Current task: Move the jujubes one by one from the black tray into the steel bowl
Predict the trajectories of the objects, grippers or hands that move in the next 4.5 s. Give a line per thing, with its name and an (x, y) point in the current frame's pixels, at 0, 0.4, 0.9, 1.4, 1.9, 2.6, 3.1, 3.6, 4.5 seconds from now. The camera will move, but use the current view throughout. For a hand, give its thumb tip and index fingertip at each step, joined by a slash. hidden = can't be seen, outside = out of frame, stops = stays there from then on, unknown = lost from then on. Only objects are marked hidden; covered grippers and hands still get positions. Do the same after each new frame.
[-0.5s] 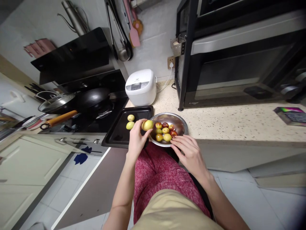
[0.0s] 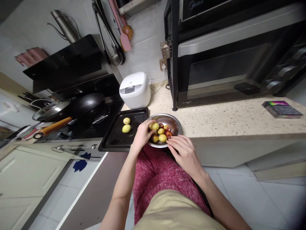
large pale yellow fruit: (126, 128) (126, 128) (126, 128) (128, 127) (141, 131) (166, 131) (165, 127) stops
left hand: (155, 130)/(158, 123) (155, 131)/(160, 122) (140, 127)/(139, 119) (130, 131)/(130, 125) (144, 135)/(143, 126) (159, 144)/(156, 130) (151, 146)/(150, 136) (143, 142)/(142, 133) (128, 126)/(130, 120)
right hand: (170, 145)/(165, 143) (170, 145)/(164, 144) (169, 145)/(164, 143) (168, 146)/(162, 145) (165, 145)/(159, 141) (164, 134)/(169, 127) (164, 128)/(162, 120) (164, 131)/(161, 120) (171, 135)/(167, 129)

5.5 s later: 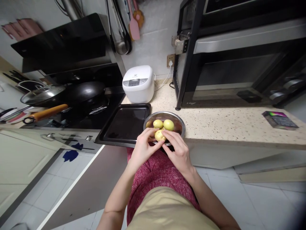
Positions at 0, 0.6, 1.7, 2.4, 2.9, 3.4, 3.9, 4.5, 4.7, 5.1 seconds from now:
steel bowl: (164, 128) (164, 128) (164, 128) (164, 128) (164, 128) (164, 128) (164, 128) (164, 128) (164, 128) (154, 118)
large pale yellow fruit: (158, 124) (158, 124) (158, 124) (158, 124) (158, 124) (158, 124) (158, 124) (158, 124) (158, 124) (149, 114)
large pale yellow fruit: (168, 125) (168, 125) (168, 125) (168, 125) (168, 125) (168, 125) (168, 125) (168, 125) (168, 125) (158, 115)
large pale yellow fruit: (160, 135) (161, 131) (160, 132) (161, 132) (161, 132) (161, 131) (161, 131) (161, 131) (161, 131) (152, 124)
red jujube: (171, 134) (171, 134) (171, 134) (171, 134) (171, 134) (171, 134) (171, 134) (171, 134) (171, 134) (162, 123)
left hand: (164, 140)/(162, 132) (164, 134)/(163, 129) (157, 136)/(158, 131) (159, 136)/(160, 131) (158, 137)/(158, 132) (139, 141)/(142, 139) (127, 141)/(131, 139) (132, 144)/(136, 141) (132, 144)/(136, 140) (145, 137)/(140, 122)
right hand: (165, 142)/(160, 131) (165, 135)/(161, 128) (165, 135)/(163, 131) (167, 134)/(165, 128) (168, 134)/(166, 130) (183, 137)/(178, 133) (186, 141)/(184, 136) (177, 142)/(173, 138) (176, 140)/(172, 141) (169, 128)/(165, 130)

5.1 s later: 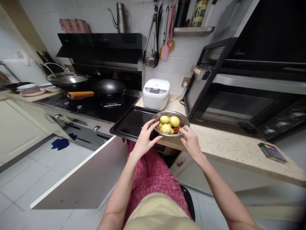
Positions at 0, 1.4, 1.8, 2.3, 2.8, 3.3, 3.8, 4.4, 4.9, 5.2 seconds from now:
steel bowl: (171, 123) (151, 113) (153, 112) (157, 111) (159, 107) (176, 115) (185, 136) (177, 137) stops
large pale yellow fruit: (164, 119) hidden hidden hidden (139, 120) stops
large pale yellow fruit: (175, 121) (142, 115) (131, 116) (134, 118) stops
large pale yellow fruit: (166, 128) (141, 120) (141, 121) (140, 120) (140, 123) (141, 126) stops
yellow-brown jujube: hidden hidden hidden (147, 131) (149, 130) (149, 130) (149, 130) (150, 130) (150, 131) (162, 136)
red jujube: (176, 130) (152, 114) (153, 117) (153, 118) (148, 117) stops
left hand: (161, 137)/(160, 123) (145, 125)/(145, 119) (145, 126)/(145, 120) (144, 127)/(144, 121) (143, 131)/(144, 122) (144, 133)/(147, 126) (146, 134)/(149, 128) (152, 134)/(157, 129) (151, 132)/(155, 131) (165, 139)/(167, 133)
right hand: (181, 136)/(177, 136) (156, 114)/(152, 115) (158, 113)/(156, 114) (161, 111)/(161, 112) (165, 108)/(164, 110) (185, 123)/(187, 125) (196, 151)/(194, 150) (186, 152)/(184, 153) (184, 152)/(187, 144) (184, 151)/(182, 147)

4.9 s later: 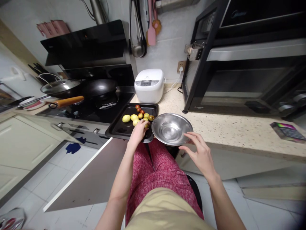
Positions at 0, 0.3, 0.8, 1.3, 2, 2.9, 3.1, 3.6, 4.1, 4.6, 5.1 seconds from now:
yellow-brown jujube: (146, 127) (155, 132) (173, 136) (173, 128) stops
green jujube: (145, 121) (145, 121) (145, 121) (145, 121) (145, 121) (146, 120) (146, 118) (163, 122) (167, 127) stops
left hand: (147, 128)/(151, 126) (157, 134)/(160, 128) (166, 149)/(168, 139) (166, 149)/(169, 139) (166, 149)/(169, 138) (145, 124)/(149, 121) (146, 121)/(149, 117) (165, 125)/(167, 123) (165, 128)/(169, 125) (155, 118)/(161, 114) (149, 121)/(156, 117)
right hand: (181, 145)/(184, 136) (179, 145)/(176, 141) (172, 139)/(173, 133) (173, 130)/(170, 127) (175, 129)/(171, 126) (182, 141)/(178, 140) (177, 145)/(174, 142) (178, 146)/(172, 142) stops

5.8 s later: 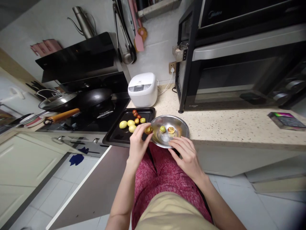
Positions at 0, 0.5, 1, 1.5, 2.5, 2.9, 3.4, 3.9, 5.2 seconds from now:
green-brown mottled jujube: (149, 130) (168, 148) (173, 134) stops
yellow-green jujube: (143, 120) (143, 120) (143, 120) (143, 120) (143, 120) (144, 119) (148, 119) (161, 133) (162, 132)
left hand: (152, 132)/(152, 126) (165, 152)/(170, 142) (162, 149)/(166, 144) (162, 149)/(166, 145) (141, 124)/(144, 119) (143, 124)/(146, 120) (149, 123)/(151, 119) (161, 136)/(161, 132) (139, 123)/(137, 119)
right hand: (171, 149)/(167, 144) (167, 150)/(165, 144) (173, 135)/(171, 132) (173, 137)/(169, 134) (172, 149)/(167, 147) stops

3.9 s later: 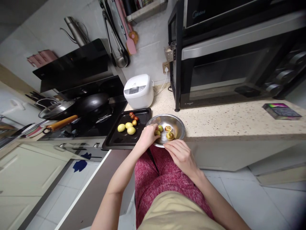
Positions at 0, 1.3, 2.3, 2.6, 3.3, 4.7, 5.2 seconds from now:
red and yellow jujube: (134, 123) (135, 123) (161, 132) stops
red jujube: (136, 119) (136, 119) (136, 119) (136, 119) (136, 119) (138, 117) (160, 138)
left hand: (158, 136)/(158, 132) (137, 125)/(135, 121) (162, 136)/(164, 133) (163, 138)/(166, 135) (152, 125)/(156, 123) (139, 121)/(139, 117) (162, 141)/(162, 133)
right hand: (169, 148)/(161, 147) (169, 148)/(161, 147) (168, 148)/(162, 146) (168, 148)/(162, 146) (169, 147)/(162, 145) (172, 144)/(165, 140) (165, 142)/(161, 135)

